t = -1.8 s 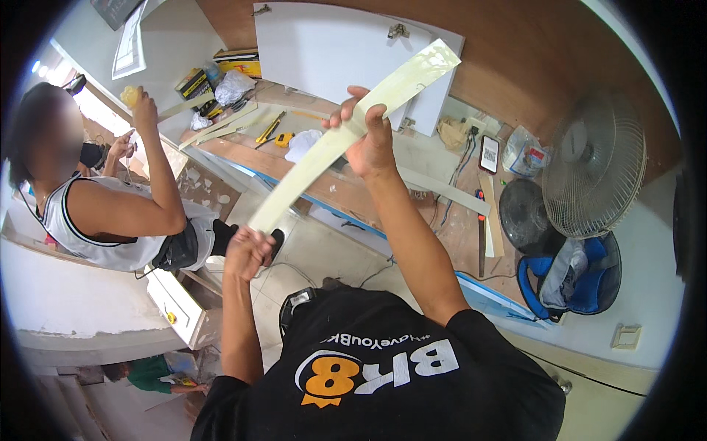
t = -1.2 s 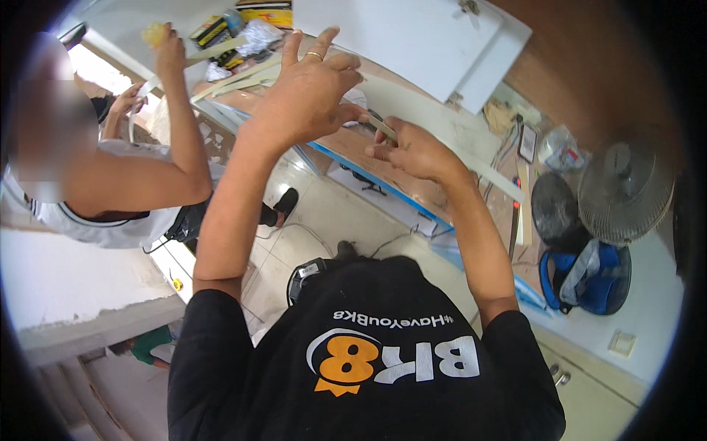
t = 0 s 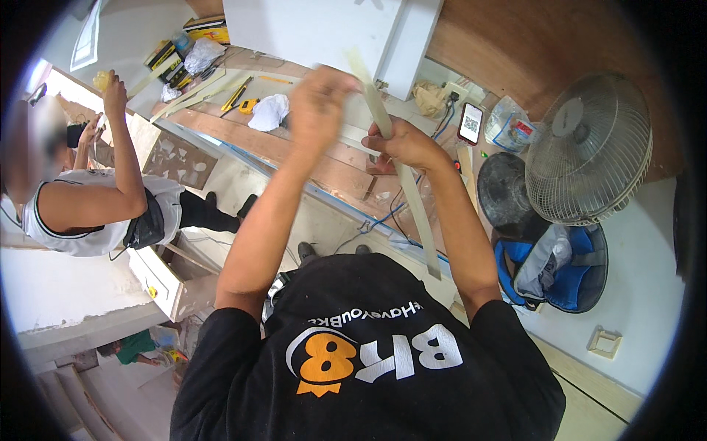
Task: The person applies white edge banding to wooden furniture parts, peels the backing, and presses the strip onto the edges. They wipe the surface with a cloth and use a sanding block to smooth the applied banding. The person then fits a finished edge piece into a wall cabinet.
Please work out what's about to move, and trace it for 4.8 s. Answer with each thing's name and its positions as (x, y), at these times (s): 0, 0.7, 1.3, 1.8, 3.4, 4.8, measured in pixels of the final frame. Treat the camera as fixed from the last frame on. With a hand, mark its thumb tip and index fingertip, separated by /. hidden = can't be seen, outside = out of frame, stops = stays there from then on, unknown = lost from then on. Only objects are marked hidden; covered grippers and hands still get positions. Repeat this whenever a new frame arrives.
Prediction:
white edge banding strip: (402, 168) (395, 164) (375, 124) (265, 152) (190, 361) (173, 404)
left hand: (351, 83)/(351, 82) (337, 65)/(334, 71) (329, 129)/(372, 154) (223, 199)/(264, 202) (201, 372)/(198, 376) (177, 405)/(185, 415)
right hand: (361, 141)/(368, 139) (375, 162)/(368, 158) (423, 36)/(389, 46) (306, 36)/(270, 58) (171, 322)/(170, 321) (106, 357)/(106, 359)

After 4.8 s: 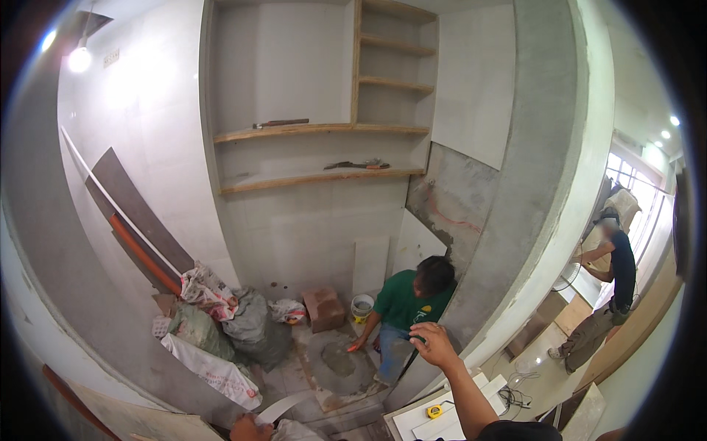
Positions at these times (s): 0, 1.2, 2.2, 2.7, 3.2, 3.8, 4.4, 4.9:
white edge banding strip: (276, 409) (329, 292) (290, 326) (285, 317) (282, 255) (290, 235) (310, 155) (397, 48)
left hand: (270, 424)/(251, 412) (299, 311)/(293, 294) (274, 347)/(263, 344) (256, 348)/(246, 346) (263, 275)/(258, 270) (280, 238)/(292, 228) (301, 151)/(309, 131) (357, 46)/(349, 35)
right hand: (414, 339)/(413, 333) (400, 337)/(397, 332) (403, 337)/(401, 326) (398, 337)/(396, 327) (424, 345)/(424, 339) (315, 268)/(327, 252) (318, 177)/(331, 162) (392, 69)/(404, 58)

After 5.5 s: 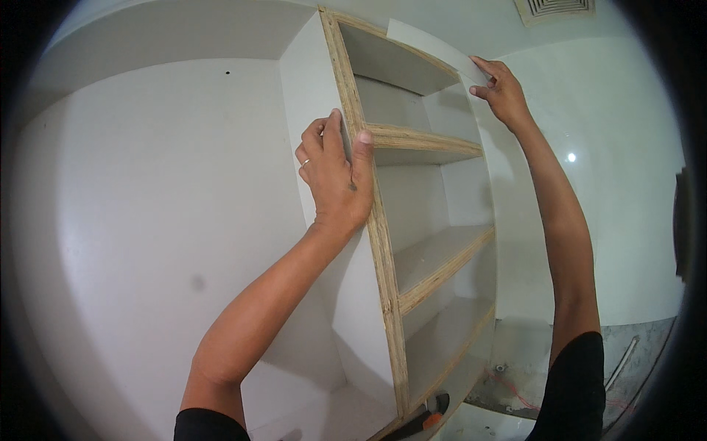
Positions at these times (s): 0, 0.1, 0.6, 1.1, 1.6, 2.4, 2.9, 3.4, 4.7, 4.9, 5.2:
white edge banding strip: (447, 53) (442, 48) (417, 36) (410, 40) (427, 47) (456, 60) (406, 41) (410, 49) (400, 48) stops
left hand: (368, 140)/(334, 117) (368, 139)/(335, 117) (375, 147)/(345, 119) (338, 41)/(323, 19) (334, 15)/(330, 3) (342, 6)/(336, 2) (329, 4)/outside (335, 39)/(329, 39) (332, 31)/(328, 28) stops
right hand: (473, 89)/(471, 57) (463, 79)/(459, 48) (437, 58)/(428, 31) (421, 54)/(413, 30) (416, 27)/(414, 22) (416, 32)/(418, 23) (410, 43)/(409, 32) (410, 53)/(408, 37) (402, 51)/(398, 37) stops

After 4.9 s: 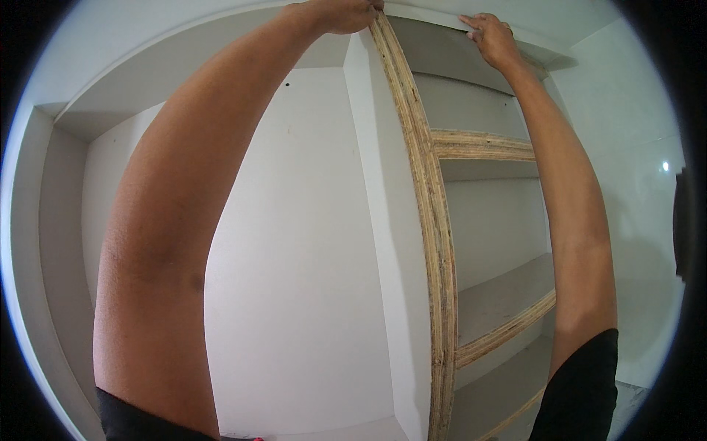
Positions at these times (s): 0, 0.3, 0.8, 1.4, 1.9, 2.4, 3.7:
white edge banding strip: (464, 23) (467, 22) (463, 20) (481, 28) (471, 23) stops
left hand: (373, 10)/(372, 11) (372, 7)/(372, 7) (378, 2)/outside outside (364, 42)/(356, 64) (371, 43)/(361, 62) (383, 42)/(358, 48)
right hand: (472, 31)/(462, 14) (472, 29)/(465, 15) (467, 29)/(464, 20) (412, 13)/(414, 4) (392, 12)/(384, 1) (391, 13)/(380, 1) (388, 6)/(387, 1)

